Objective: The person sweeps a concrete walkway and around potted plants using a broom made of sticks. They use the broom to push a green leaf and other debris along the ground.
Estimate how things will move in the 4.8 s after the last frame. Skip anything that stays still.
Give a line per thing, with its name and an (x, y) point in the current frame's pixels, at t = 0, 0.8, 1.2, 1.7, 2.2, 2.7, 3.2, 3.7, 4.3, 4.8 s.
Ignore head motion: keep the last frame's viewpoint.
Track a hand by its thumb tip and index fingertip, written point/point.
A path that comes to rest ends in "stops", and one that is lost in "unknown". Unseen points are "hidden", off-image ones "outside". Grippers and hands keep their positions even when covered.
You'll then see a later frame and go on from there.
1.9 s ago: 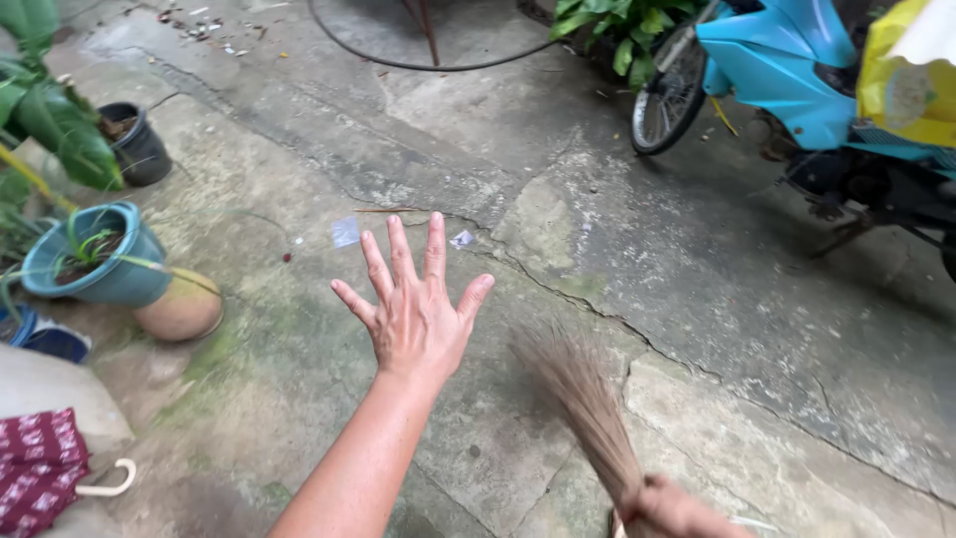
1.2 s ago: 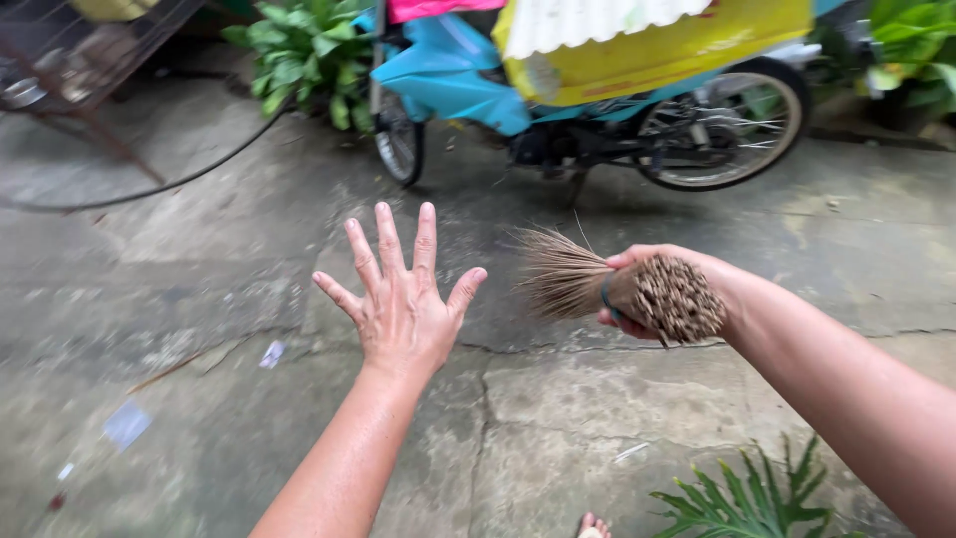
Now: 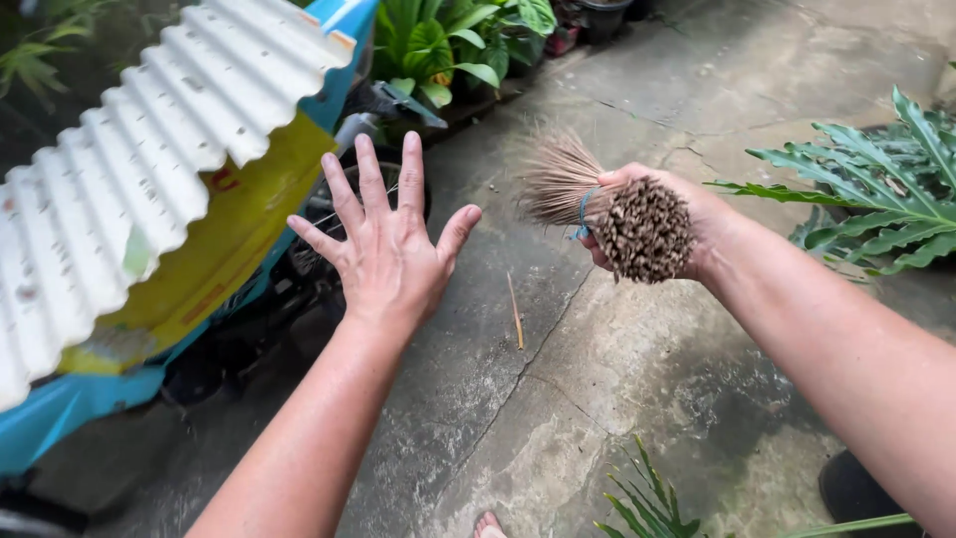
stick broom: (597, 202) (714, 117) (763, 17) outside outside outside outside outside outside outside
left hand: (478, 212)/(411, 137) (614, 50)/outside outside outside outside outside outside outside outside outside
right hand: (603, 180)/(586, 206) (707, 139)/(717, 126) (753, 17)/(789, 27) outside outside outside outside outside outside outside

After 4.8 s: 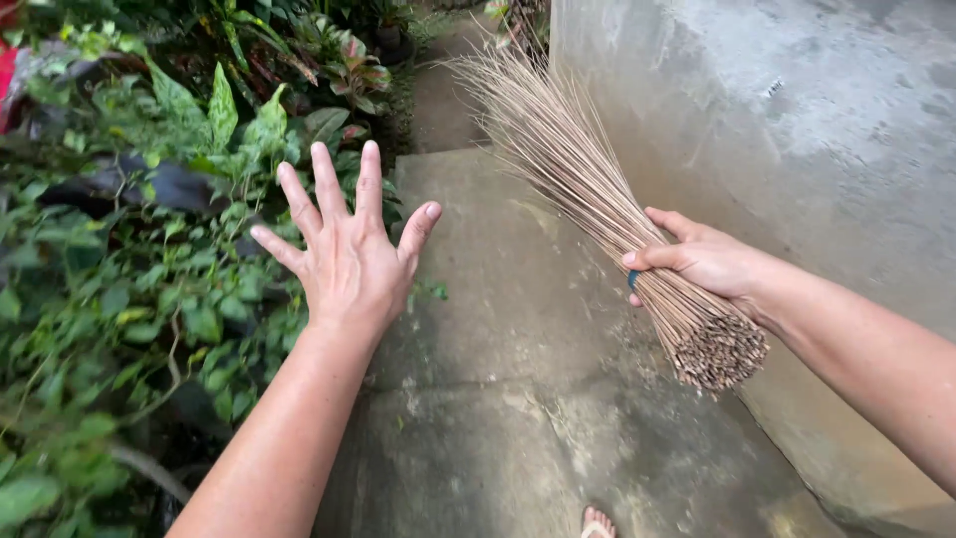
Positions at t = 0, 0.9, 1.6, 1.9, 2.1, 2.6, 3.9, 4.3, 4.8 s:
stick broom: (612, 217) (520, 47) (484, 20) (461, 23) (450, 21) (444, 39) (468, 66) (468, 53) (467, 53)
left hand: (435, 211)/(367, 147) (410, 6)/outside outside outside outside outside outside outside outside
right hand: (625, 256)/(647, 214) (526, 59)/(542, 51) (494, 22)/(499, 26) (475, 26)/(478, 30) (463, 20)/(465, 28) (458, 36)/(459, 43) (518, 42)/(498, 38) (487, 38)/(484, 44) (497, 22)/(480, 26)

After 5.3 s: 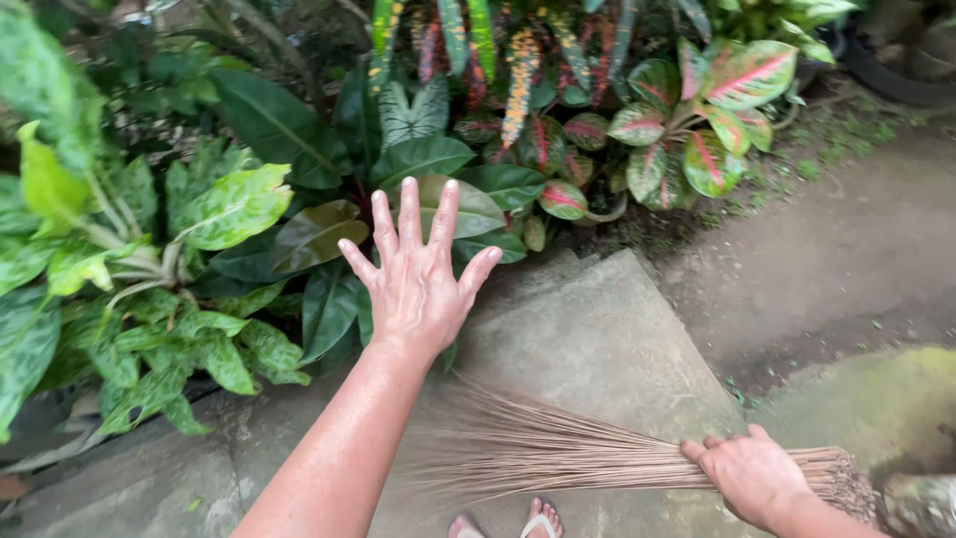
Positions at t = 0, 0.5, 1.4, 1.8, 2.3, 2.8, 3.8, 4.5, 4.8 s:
stick broom: (650, 463) (593, 400) (267, 453) outside outside outside (580, 460) outside (591, 522)
left hand: (496, 257)/(452, 184) (389, 298)/(316, 239) (142, 472)/(13, 488) outside outside outside outside outside outside
right hand: (733, 476)/(691, 444) (658, 404)/(628, 385) (345, 368)/(313, 367) (301, 431)/(253, 436) outside outside (473, 404)/(477, 429) (479, 465)/(423, 483) (558, 483)/(542, 445)

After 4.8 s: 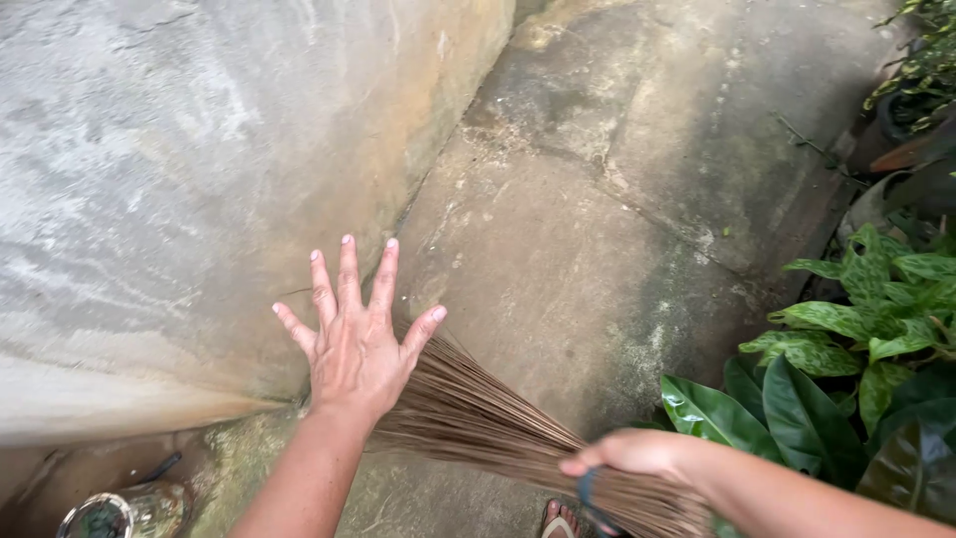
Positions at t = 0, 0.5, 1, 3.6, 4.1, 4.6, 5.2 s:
stick broom: (515, 441) (571, 331) (484, 351) (401, 431) (498, 280) (435, 392) (488, 369)
left hand: (444, 313)/(393, 239) (441, 292)/(385, 222) (423, 269)/(364, 199) (411, 247)/(357, 184) (361, 245)/(308, 185) (341, 243)/(292, 179) (407, 213)/(364, 152)
right hand: (565, 466)/(577, 487) (582, 387)/(610, 381) (483, 354)/(491, 380) (462, 435)/(464, 436) (501, 339)/(541, 324) (515, 433)/(529, 416) (564, 419)/(565, 404)

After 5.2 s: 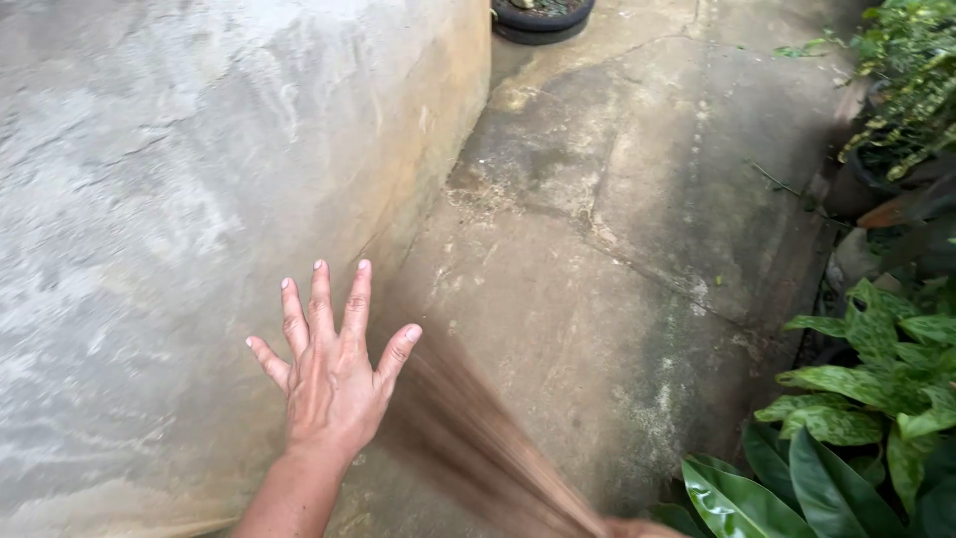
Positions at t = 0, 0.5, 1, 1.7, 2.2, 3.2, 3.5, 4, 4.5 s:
stick broom: (508, 463) (643, 382) (586, 381) (500, 378) (525, 291) (537, 224) (531, 240) (516, 210) (510, 212)
left hand: (416, 333)/(363, 270) (445, 307)/(397, 242) (460, 281)/(414, 220) (462, 253)/(415, 198) (442, 214)/(404, 158) (439, 160)/(408, 111) (464, 149)/(434, 102) (495, 149)/(464, 101) (502, 142)/(470, 94)
right hand: (601, 519)/(595, 494) (654, 450)/(667, 456) unknown

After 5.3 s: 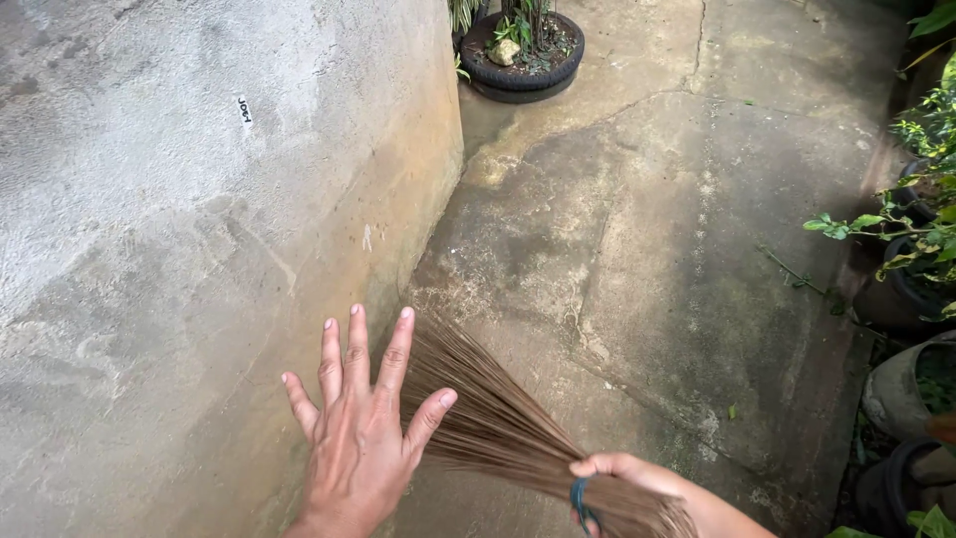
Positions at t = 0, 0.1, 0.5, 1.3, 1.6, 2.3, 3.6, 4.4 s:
stick broom: (515, 433) (552, 402) (544, 392) (526, 371) (493, 433) (511, 370) (462, 305) (554, 231)
left hand: (451, 393)/(408, 308) (450, 395)/(406, 309) (446, 383)/(396, 301) (439, 383)/(389, 305) (473, 354)/(425, 273) (478, 287)/(450, 214) (433, 178)/(413, 128) (521, 102)/(505, 57)
right hand: (582, 467)/(575, 504) (582, 444)/(582, 470) unknown

